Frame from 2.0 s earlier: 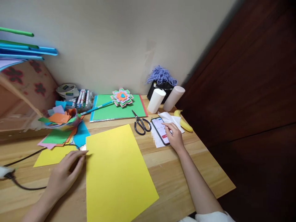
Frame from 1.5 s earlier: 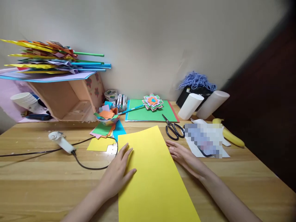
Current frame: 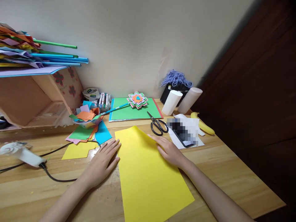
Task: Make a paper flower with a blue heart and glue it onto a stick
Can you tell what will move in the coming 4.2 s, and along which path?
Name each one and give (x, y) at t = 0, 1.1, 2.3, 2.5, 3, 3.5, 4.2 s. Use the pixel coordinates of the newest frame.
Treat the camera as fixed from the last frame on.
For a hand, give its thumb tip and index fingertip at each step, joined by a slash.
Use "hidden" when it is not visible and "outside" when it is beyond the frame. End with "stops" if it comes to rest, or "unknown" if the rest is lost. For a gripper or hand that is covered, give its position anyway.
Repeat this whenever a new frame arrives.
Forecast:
large yellow paper sheet: (149, 174) (148, 179) (148, 181) (147, 181) (148, 182) (147, 182) (149, 173)
left hand: (118, 159)/(122, 144) (119, 162)/(127, 153) (120, 164)/(128, 155) (123, 170)/(132, 163) outside/(151, 186) outside/(146, 174) (137, 209)/(146, 173)
right hand: (159, 146)/(149, 135) (155, 168)/(142, 158) (155, 172)/(141, 163) (155, 173)/(140, 162) (154, 172)/(141, 161) (154, 175)/(140, 162) (203, 142)/(195, 136)

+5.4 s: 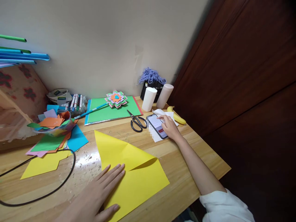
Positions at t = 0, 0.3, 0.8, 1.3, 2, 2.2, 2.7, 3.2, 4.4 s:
white tissue sheet: (164, 114) (164, 114) (164, 114) (164, 114) (163, 116) (163, 116) (170, 108) (167, 129) (159, 112)
right hand: (163, 124)/(158, 118) (164, 123)/(159, 120) (162, 124)/(156, 117) (168, 124)/(161, 122) (170, 119)/(166, 114) (165, 116)/(164, 113) (174, 112)/(170, 108) (167, 138)/(157, 133) (162, 112)/(157, 107)

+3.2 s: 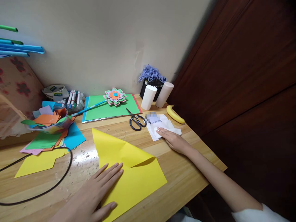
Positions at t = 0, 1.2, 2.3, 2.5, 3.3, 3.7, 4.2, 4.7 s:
large yellow paper sheet: (127, 170) (127, 170) (127, 170) (127, 170) (124, 177) (124, 175) stops
white tissue sheet: (166, 128) (158, 111) (167, 111) (168, 113) (170, 115) stops
right hand: (166, 137)/(156, 131) (162, 111)/(157, 105) (176, 111)/(172, 111) (175, 110)/(172, 107) (126, 173)/(116, 157) (127, 173)/(117, 157) (127, 172)/(116, 157) (125, 171)/(114, 158)

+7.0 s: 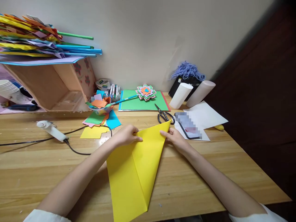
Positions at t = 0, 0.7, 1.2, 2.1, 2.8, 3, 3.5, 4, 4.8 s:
large yellow paper sheet: (135, 166) (134, 163) (132, 165) (132, 165) (134, 164) (134, 163) (141, 163) (145, 158) (146, 144)
left hand: (144, 140)/(135, 140) (142, 138)/(129, 135) (142, 140)/(130, 137) (142, 139)/(132, 139) (141, 134)/(137, 138) (142, 134)/(138, 139) (144, 133)/(138, 138) (145, 130)/(141, 136) (141, 124)/(139, 129)
right hand: (160, 132)/(157, 131) (166, 127)/(164, 124) (169, 124)/(168, 126) (172, 122)/(170, 125) (165, 127)/(165, 129) (169, 122)/(169, 131) (163, 130)/(159, 132) (161, 132)/(157, 134) (158, 141)/(153, 139)

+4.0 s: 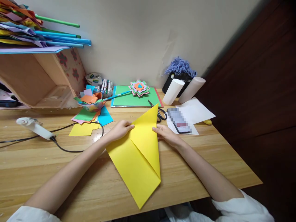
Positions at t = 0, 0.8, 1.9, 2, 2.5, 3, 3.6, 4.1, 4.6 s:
large yellow paper sheet: (137, 153) (138, 140) (132, 130) (130, 131) (142, 121) (154, 109) (148, 109) (154, 108) (152, 107)
left hand: (137, 126)/(132, 132) (133, 120)/(131, 125) (124, 111)/(124, 115) (125, 113)/(125, 117) (128, 111)/(128, 110) (148, 128)/(148, 131) (140, 127)/(143, 135) (145, 128)/(147, 136) (140, 124)/(141, 133)
right hand: (152, 127)/(149, 130) (149, 136)/(144, 135) (150, 147)/(148, 150) (149, 147)/(148, 151) (151, 128)/(151, 132) (155, 125)/(154, 129) (174, 111)/(174, 117) (150, 130)/(148, 132) (167, 120)/(166, 123)

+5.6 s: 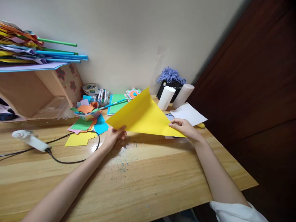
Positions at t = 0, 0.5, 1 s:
large yellow paper sheet: (143, 117) (129, 115) (124, 115)
left hand: (126, 127)/(126, 133) (136, 137)/(137, 140) (133, 136)/(135, 142)
right hand: (168, 124)/(167, 125) (151, 132)/(150, 131) (147, 139)/(145, 137)

